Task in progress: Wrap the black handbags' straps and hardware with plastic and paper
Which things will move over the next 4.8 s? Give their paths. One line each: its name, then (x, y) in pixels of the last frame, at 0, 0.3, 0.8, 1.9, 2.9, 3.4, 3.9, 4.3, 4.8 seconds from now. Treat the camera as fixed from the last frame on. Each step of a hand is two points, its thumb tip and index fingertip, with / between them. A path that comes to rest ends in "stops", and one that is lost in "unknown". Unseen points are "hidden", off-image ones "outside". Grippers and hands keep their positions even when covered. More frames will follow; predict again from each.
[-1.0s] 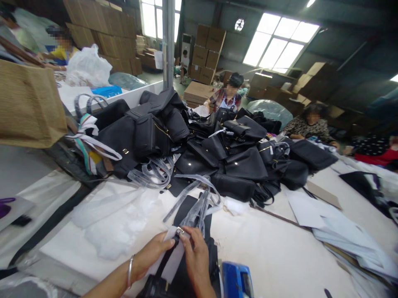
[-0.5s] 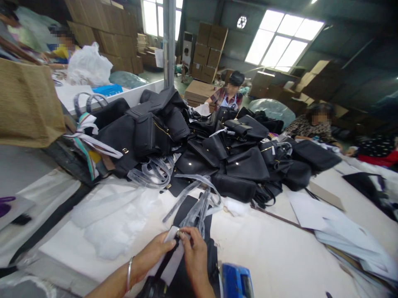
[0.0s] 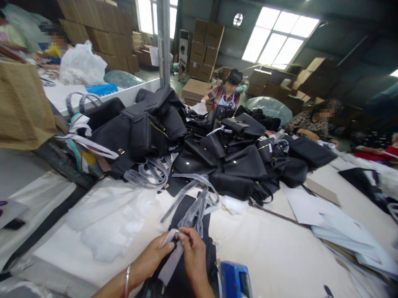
white wrapping paper sheet: (169, 256) (168, 252) (168, 251) (167, 253) (168, 252) (170, 253) (168, 250) (173, 248) (173, 244)
left hand: (177, 244)/(184, 235) (177, 245)/(182, 236) (175, 244)/(179, 235) (176, 240)/(183, 236) (171, 238)/(177, 232) unknown
right hand: (183, 235)/(179, 233) (184, 235)/(179, 232) (184, 235)/(180, 236) (182, 234)/(178, 235) (181, 241)/(178, 235) (179, 238)/(178, 242) (179, 241)/(179, 236) (180, 243)/(179, 245) (181, 251)/(178, 238)

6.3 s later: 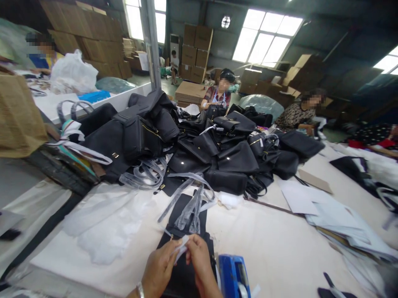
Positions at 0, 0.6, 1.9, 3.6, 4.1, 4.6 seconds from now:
black handbag with gold zipper: (183, 269) (184, 256) (193, 271) hidden (178, 277) (177, 270)
white wrapping paper sheet: (181, 248) (182, 241) (176, 257) hidden (168, 252) (176, 247)
left hand: (179, 251)/(186, 244) (169, 256)/(185, 243) (185, 252)/(183, 248) unknown
right hand: (187, 240)/(186, 246) (187, 235)/(184, 242) outside outside unknown

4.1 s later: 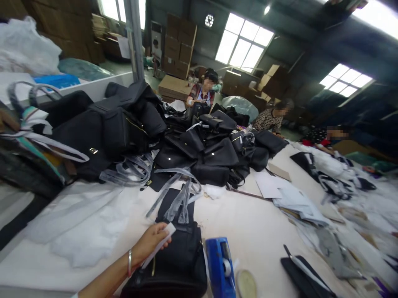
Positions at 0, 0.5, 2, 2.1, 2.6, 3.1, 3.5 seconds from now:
black handbag with gold zipper: (173, 261) (171, 255) (175, 232) (174, 234) (168, 246) (163, 257) (168, 260)
white wrapping paper sheet: (162, 241) (169, 236) (162, 229) (160, 230) (155, 234) (148, 238) (149, 237)
left hand: (172, 231)/(171, 236) (176, 234)/(175, 237) (172, 213)/(174, 220) (171, 213)/(174, 218) (165, 214)/(165, 221) (144, 228)/(159, 233) (148, 234)/(159, 232)

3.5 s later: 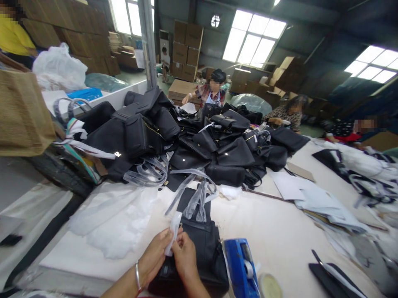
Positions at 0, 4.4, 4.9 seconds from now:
right hand: (173, 239)/(174, 244) outside outside

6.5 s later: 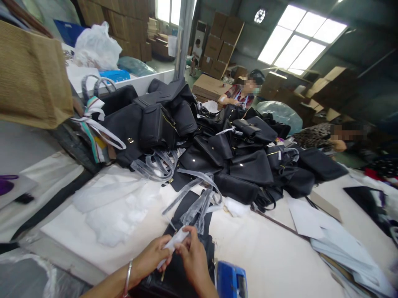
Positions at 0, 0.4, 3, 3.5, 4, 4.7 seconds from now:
black handbag with gold zipper: (177, 269) (176, 267) (195, 222) (195, 222) (195, 222) (183, 261)
white wrapping paper sheet: (173, 245) (172, 243) hidden hidden hidden (162, 234)
white wrapping paper sheet: hidden hidden (237, 207) (239, 210) (226, 222) (191, 250)
right hand: (181, 246)/(182, 233) (180, 241)/(188, 230) (245, 212)/(246, 211) (249, 212)/(246, 212) (239, 235)/(236, 236) (207, 262)/(209, 261)

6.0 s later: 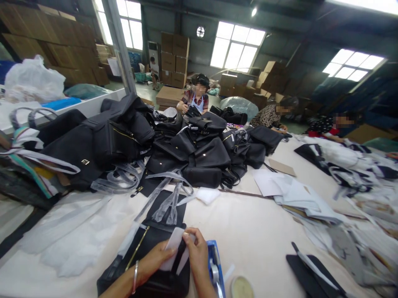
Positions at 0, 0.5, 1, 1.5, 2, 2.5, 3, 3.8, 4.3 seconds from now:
white wrapping paper sheet: (176, 249) (179, 248) (182, 247) (184, 248) (183, 248) (181, 247) (188, 246) (187, 244) (181, 249)
left hand: (179, 248)/(187, 243) (181, 255)/(191, 241) (188, 242)/(193, 240) (190, 244)/(194, 243) (190, 242)/(193, 246) (187, 235)/(192, 240) (189, 233)/(188, 255) (190, 236)/(193, 245) (188, 236)/(190, 242)
right hand: (187, 235)/(186, 234) (189, 234)/(189, 233) (189, 233)/(190, 233) (189, 234)/(191, 234) (190, 233)/(190, 235) (195, 234)/(189, 232) (190, 233)/(189, 237) (192, 234)/(190, 243) (189, 232)/(189, 239)

